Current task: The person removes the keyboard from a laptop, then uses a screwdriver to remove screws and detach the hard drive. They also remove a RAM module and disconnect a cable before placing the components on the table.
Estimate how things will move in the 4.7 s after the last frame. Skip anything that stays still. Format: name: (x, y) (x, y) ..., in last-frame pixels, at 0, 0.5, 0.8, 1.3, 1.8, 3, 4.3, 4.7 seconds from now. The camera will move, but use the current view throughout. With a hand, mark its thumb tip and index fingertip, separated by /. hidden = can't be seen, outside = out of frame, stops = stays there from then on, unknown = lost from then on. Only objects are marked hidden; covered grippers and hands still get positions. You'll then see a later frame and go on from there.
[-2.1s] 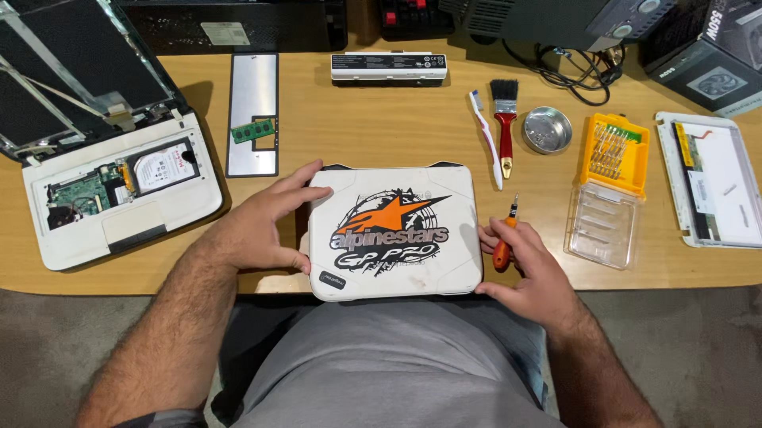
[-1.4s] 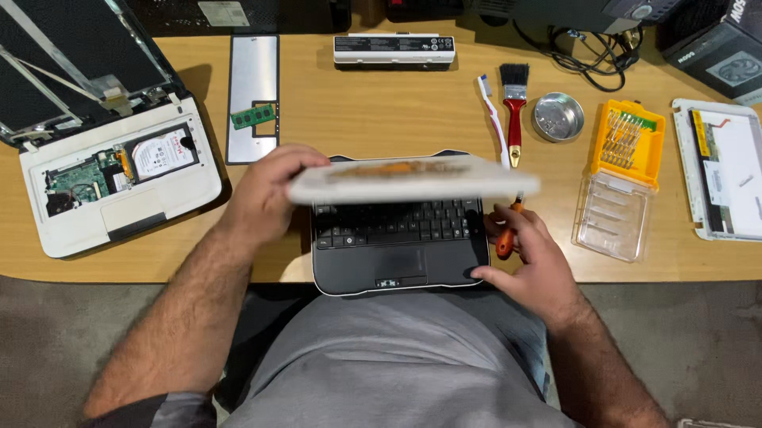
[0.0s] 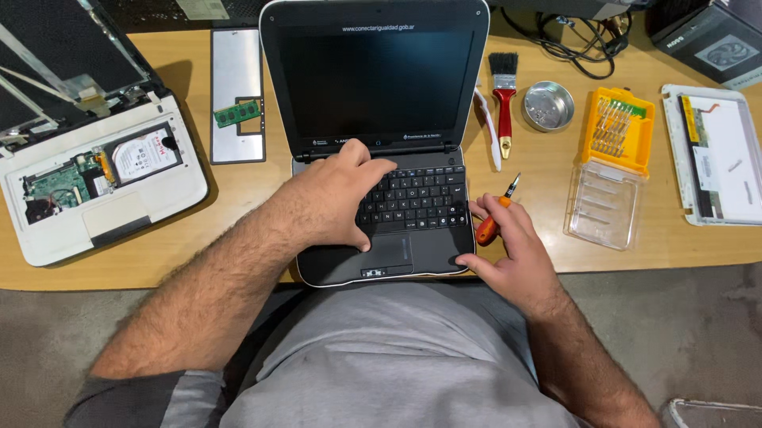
red and orange screwdriver: (497, 214) (496, 216) (492, 212) (453, 179) (454, 179) (451, 188) (485, 196) (486, 209)
black netbook keyboard: (387, 200) (380, 187) (384, 194) (371, 188) (371, 189) (370, 174) (399, 184) (387, 201)
left hand: (362, 255)/(384, 169) (361, 222)/(376, 152) (365, 224)/(376, 166) (349, 237)/(339, 230) (349, 211)/(347, 206) (352, 190)/(347, 197) (364, 204)/(362, 178) (334, 261)/(288, 142)
right hand: (456, 260)/(488, 192) (456, 263)/(489, 194) (449, 248)/(481, 189) (442, 197)/(433, 188) (439, 198)/(434, 188) (437, 202)/(432, 194) (462, 203)/(462, 200) (458, 216)/(459, 214)

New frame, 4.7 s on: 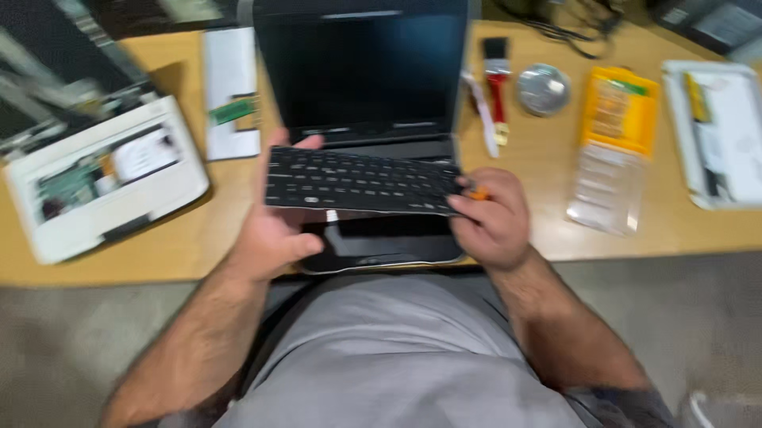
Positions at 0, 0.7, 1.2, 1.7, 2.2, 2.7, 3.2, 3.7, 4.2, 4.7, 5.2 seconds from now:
black and white netbook with stickered lid: (367, 136) (367, 136) (367, 136) (367, 136) (367, 136) (367, 136) (367, 136) (367, 136) (367, 136) (367, 136) (382, 136)
red and orange screwdriver: (477, 194) (461, 221) (469, 203) (517, 240) (483, 299) (499, 275) (513, 254) (510, 262) (514, 252) (433, 141) (430, 113)
black netbook keyboard: (363, 182) (366, 239) (301, 234) (373, 257) (436, 266) (431, 272) outside outside stops
left hand: (326, 249)/(277, 134) (329, 296)/(319, 241) (278, 289)/(259, 223) (325, 295)/(331, 234) (381, 288)/(406, 240) (384, 297)/(397, 243) (35, 291)/outside (6, 220)/outside outside (293, 93)/(273, 76) (298, 75)/(310, 69)
right hand: (450, 202)/(451, 200) (440, 226)/(442, 228) (434, 226)/(441, 213) (493, 242)/(493, 233) (468, 323)/(501, 283) (464, 325)/(509, 307) (473, 274)/(502, 255) (473, 278)/(498, 263) (504, 262)/(504, 251) (432, 150)/(416, 122) (427, 123)/(427, 112)

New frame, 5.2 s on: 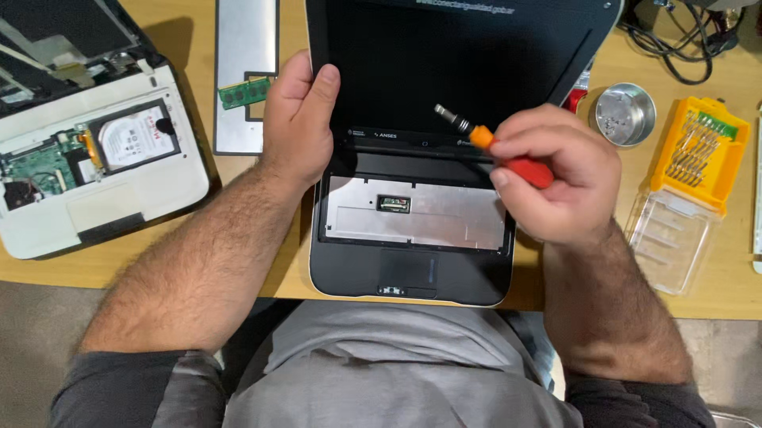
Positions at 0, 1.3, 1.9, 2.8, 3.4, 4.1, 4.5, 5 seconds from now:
red and orange screwdriver: (500, 151) (481, 174) (496, 169) (514, 149) (526, 143) (501, 153) (534, 155) (466, 181)
silver metal cover plate: (414, 213) (429, 214) (425, 214) outside outside outside hidden hidden
left hand: (331, 68)/(346, 58) (390, 223)/(386, 197) (391, 240)/(389, 195) outside outside (352, 133)/(355, 104) (327, 53)/(327, 39) (326, 58)/(329, 50)
right hand: (493, 163)/(497, 149) (455, 173)/(463, 175) (473, 171)/(476, 169) (505, 149)/(508, 144) (518, 135)/(520, 139) (480, 156)/(498, 146) (546, 155)/(529, 142) (456, 191)/(452, 173)

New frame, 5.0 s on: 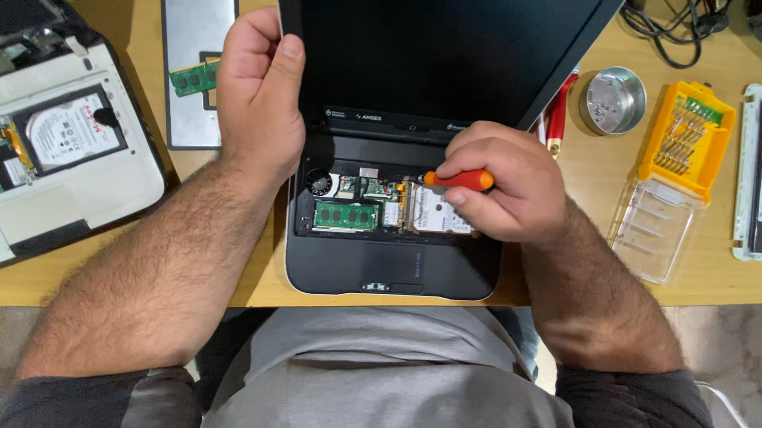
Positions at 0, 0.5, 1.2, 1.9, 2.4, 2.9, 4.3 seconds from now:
red and orange screwdriver: (456, 180) (482, 183) (422, 197) (409, 201) (394, 192) (390, 194) (511, 162)
left hand: (294, 39)/(297, 30) (298, 39)/(304, 26) (309, 44)/(313, 19) (312, 42)/(306, 27) (317, 49)/(315, 35) (321, 53)/(318, 38) (277, 15)/(282, 55)
right hand: (446, 191)/(441, 170) (463, 186)/(462, 179) (410, 197)/(414, 189) (407, 211)/(404, 194) (399, 205)/(401, 187) (397, 204)/(400, 182) (510, 168)/(508, 154)

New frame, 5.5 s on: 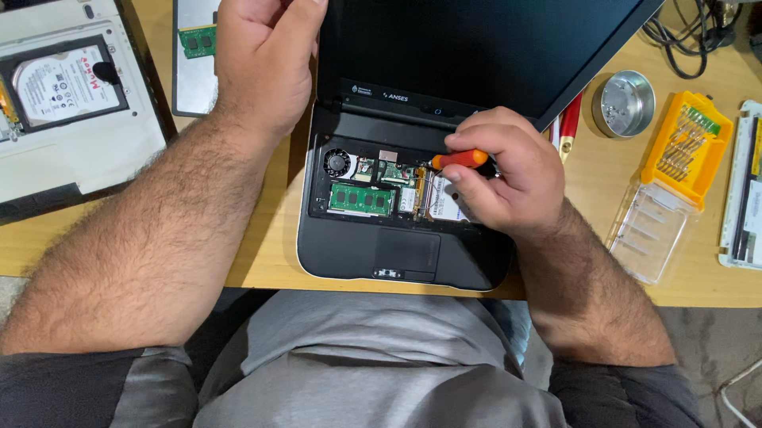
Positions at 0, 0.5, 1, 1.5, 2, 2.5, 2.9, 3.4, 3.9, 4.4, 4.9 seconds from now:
red and orange screwdriver: (456, 159) (455, 159) (454, 161) (455, 164) (449, 162) (453, 160) (453, 163) (447, 236) (418, 219) stops
left hand: outside/(314, 33) outside/(319, 25) outside/(325, 20) (369, 59)/outside (415, 140)/(424, 132) (403, 116)/(411, 105) (360, 138)/(362, 140) (303, 201)/(324, 191) (303, 219)/(324, 202) stops
right hand: (448, 164)/(451, 140) (446, 165)/(450, 140) (447, 169)/(447, 141) (461, 176)/(446, 137) (464, 169)/(466, 148) (464, 161)/(469, 149) (455, 174)/(468, 153) (418, 228)/(416, 227) (404, 220)/(391, 205) (407, 221)/(410, 208) (408, 217)/(398, 209)

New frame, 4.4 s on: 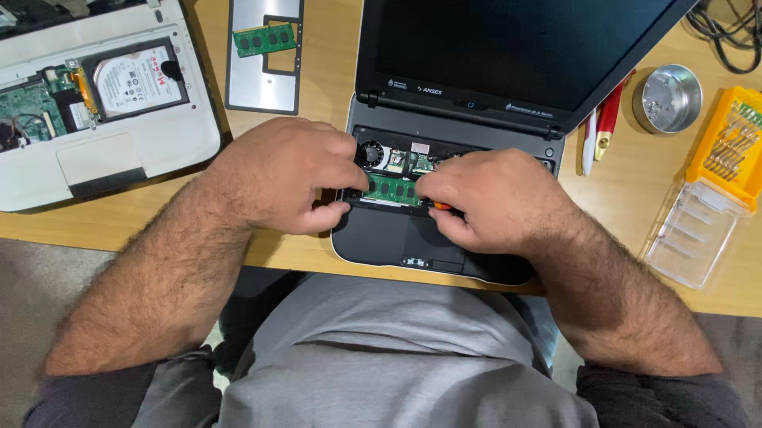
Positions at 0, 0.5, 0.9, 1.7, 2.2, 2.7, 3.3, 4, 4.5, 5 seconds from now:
red and orange screwdriver: (442, 206) (446, 208) (440, 204) (443, 200) (440, 198) (443, 193) (462, 190) (474, 183) stops
green RAM module: (392, 190) (392, 190) (393, 190) (392, 193) (392, 194) (393, 188) (399, 197) (128, 155) (20, 131) (5, 138)
left hand: (343, 205)/(362, 188) (345, 204)/(361, 190) (345, 208)/(361, 188) (352, 182)/(371, 172) (368, 178)/(363, 177) (367, 174)/(367, 172) (387, 196)/(393, 187) (93, 151)/(104, 149) outside (254, 80)/(256, 50)
right hand: (439, 213)/(443, 201) (440, 209)/(431, 201) (440, 214)/(433, 200) (434, 200)/(422, 185) (424, 194)/(422, 185) (425, 187)/(422, 181) (437, 192)/(445, 191) (449, 187)/(447, 177) (448, 186)/(447, 180) (446, 190)/(449, 170)

